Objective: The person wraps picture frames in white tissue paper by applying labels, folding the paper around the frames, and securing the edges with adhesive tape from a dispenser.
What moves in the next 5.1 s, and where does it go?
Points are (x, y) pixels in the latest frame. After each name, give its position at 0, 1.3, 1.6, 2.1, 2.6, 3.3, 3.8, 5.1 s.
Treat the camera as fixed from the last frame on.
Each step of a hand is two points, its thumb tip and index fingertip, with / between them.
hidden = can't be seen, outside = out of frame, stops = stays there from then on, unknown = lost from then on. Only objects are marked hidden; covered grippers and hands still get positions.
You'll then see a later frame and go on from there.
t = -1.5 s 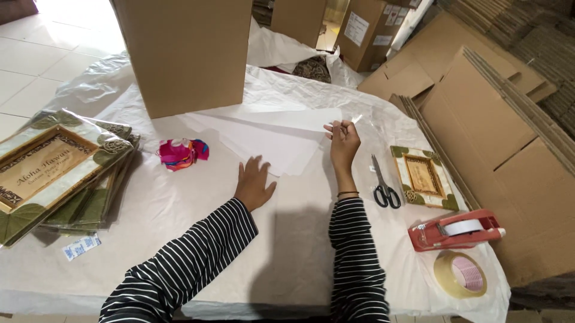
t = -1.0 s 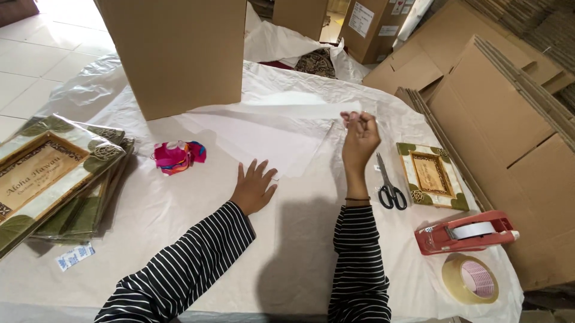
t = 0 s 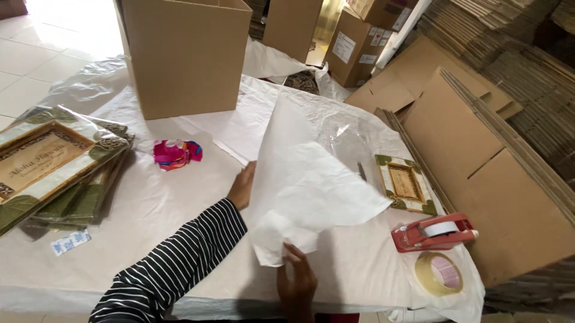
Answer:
white tissue paper sheet: (301, 188) (273, 218) stops
green and white picture frame: (38, 161) (38, 161) (38, 161) (37, 162) (36, 160) (115, 158) (260, 196) (278, 223)
left hand: (255, 166)/(263, 160) (181, 171)/(157, 147) (51, 203)/outside (7, 208)/outside outside (110, 243)/(71, 218) (249, 250)/(233, 240) (251, 266)/(238, 223)
right hand: (285, 258)/(283, 258) (274, 274)/(281, 251) (276, 271)/(284, 249) (275, 272)/(283, 250) (274, 273)/(282, 250) (274, 274)/(282, 251) (274, 273)/(283, 249) (310, 260)/(323, 247)

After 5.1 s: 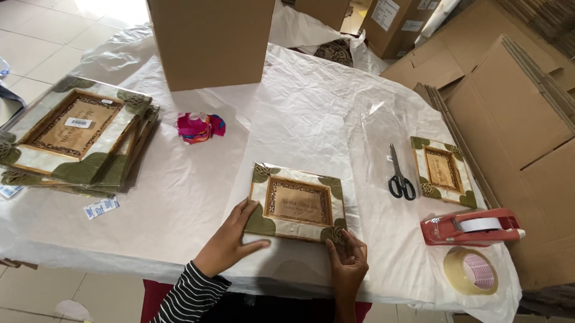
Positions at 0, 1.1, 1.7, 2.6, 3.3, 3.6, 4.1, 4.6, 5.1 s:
green and white picture frame: (298, 203) (298, 182) stops
left hand: (268, 245)/(257, 201) (259, 224)/(253, 195) (263, 228)/(252, 196) (261, 226)/(251, 194) (241, 144)/(244, 128) (250, 143)/(248, 124) (253, 139)/(253, 109) (254, 133)/(254, 117) (259, 129)/(252, 116)
right hand: (329, 244)/(344, 232) (325, 223)/(338, 213) (325, 222)/(338, 212) (322, 227)/(338, 212) stops

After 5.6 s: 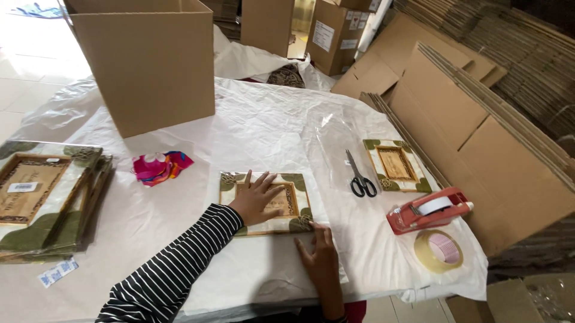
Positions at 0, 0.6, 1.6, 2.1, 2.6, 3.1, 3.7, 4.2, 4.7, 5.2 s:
white tissue paper sheet: (265, 220) (265, 220) (263, 221) (260, 217) (263, 216) (264, 229) (258, 212) (257, 210) (258, 218) (258, 215)
left hand: (284, 212)/(284, 186) (284, 216)/(284, 187) (291, 236)/(301, 211) (292, 233)/(301, 209) (290, 231)/(298, 205) (301, 192)/(304, 187) (303, 157)/(301, 146) (294, 139)/(294, 139) (295, 140)/(295, 140) (303, 138)/(286, 129)
right hand: (298, 240)/(309, 223) (316, 244)/(333, 229) (314, 255)/(314, 244) (310, 258)/(310, 241) (308, 259)/(318, 241) (313, 264)/(313, 243) (313, 266)/(309, 249) (308, 264)/(305, 256) (310, 280)/(306, 270) (314, 282)/(304, 263)

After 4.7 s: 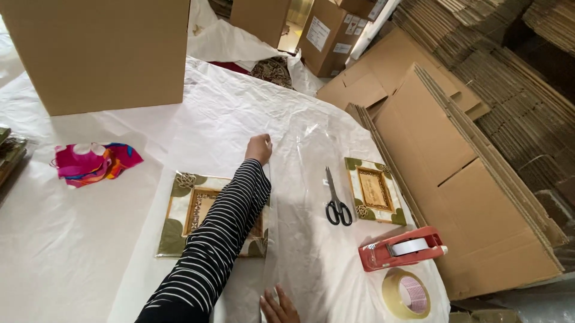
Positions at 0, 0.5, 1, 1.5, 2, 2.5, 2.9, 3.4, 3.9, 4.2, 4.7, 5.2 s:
white tissue paper sheet: (214, 229) (212, 231) (219, 236) (210, 247) (220, 233) (222, 217) (216, 223) (211, 236) (212, 242) (218, 237) (212, 242) (212, 242)
left hand: (271, 143)/(270, 143) (280, 143)/(261, 129) (280, 233)/(283, 205) (278, 233)/(278, 201) (274, 234)/(274, 202) (275, 232)/(275, 200) (273, 231)/(273, 199) (275, 233)/(276, 201) (273, 234)/(274, 202) (275, 236)/(275, 203) (273, 233)/(274, 201) (271, 233)/(272, 201)
right hand: (263, 309)/(260, 297) (266, 321)/(258, 298) (274, 319)/(263, 297) (285, 260)/(289, 228) (256, 185)/(263, 173) (253, 151)/(264, 137) (265, 153)/(271, 142) (255, 303)/(269, 270) (260, 304)/(277, 279) outside/(272, 303) (254, 310)/(283, 276) outside/(263, 291)

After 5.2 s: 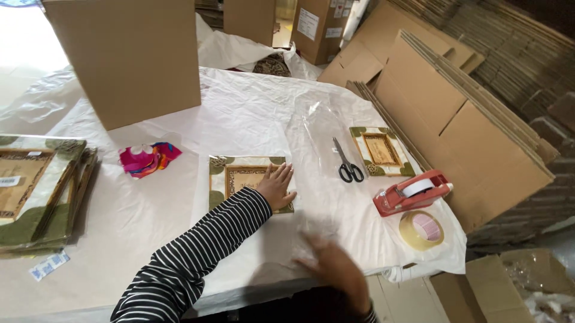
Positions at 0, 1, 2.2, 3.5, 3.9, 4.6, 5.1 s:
white tissue paper sheet: (250, 202) (251, 199) (252, 197) (253, 199) (251, 193) (245, 204) (199, 236)
green and white picture frame: (251, 184) (251, 184) (251, 184) (251, 184) (251, 184) (249, 191) (210, 220)
left hand: (297, 193)/(293, 169) (211, 187)/(210, 166) (240, 168)/(221, 152) (225, 153)/(212, 140) (214, 213)/(200, 185) (200, 268)/(200, 265) outside
right hand: (295, 260)/(299, 232) (272, 193)/(282, 168) (271, 192)/(281, 169) (273, 191)/(281, 167) (272, 193)/(281, 167) (267, 201)/(272, 177) (244, 226)/(237, 201)

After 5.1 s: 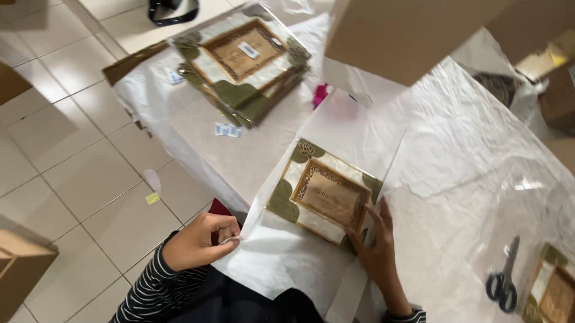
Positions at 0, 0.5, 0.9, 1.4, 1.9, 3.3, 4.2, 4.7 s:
white tissue paper sheet: (316, 206) (308, 208) (309, 205) (315, 204) (316, 203) (314, 202) (361, 247) (385, 234)
green and white picture frame: (328, 195) (320, 194) (316, 187) (325, 190) (324, 190) (321, 183) (373, 231) (398, 223)
left hand: (237, 242)/(232, 245) (260, 202)/(256, 185) (264, 199)/(264, 179) (271, 199)/(272, 180) (273, 198)/(276, 175) (289, 165)/(286, 133) (347, 210)/(356, 172) (377, 199)/(390, 165)
right hand: (351, 230)/(365, 206) (352, 203)/(378, 177) (363, 185)/(371, 167) (364, 186)/(382, 166) (364, 184)/(374, 163) (354, 181)/(375, 161) (405, 238)/(437, 225) (428, 246)/(470, 238)

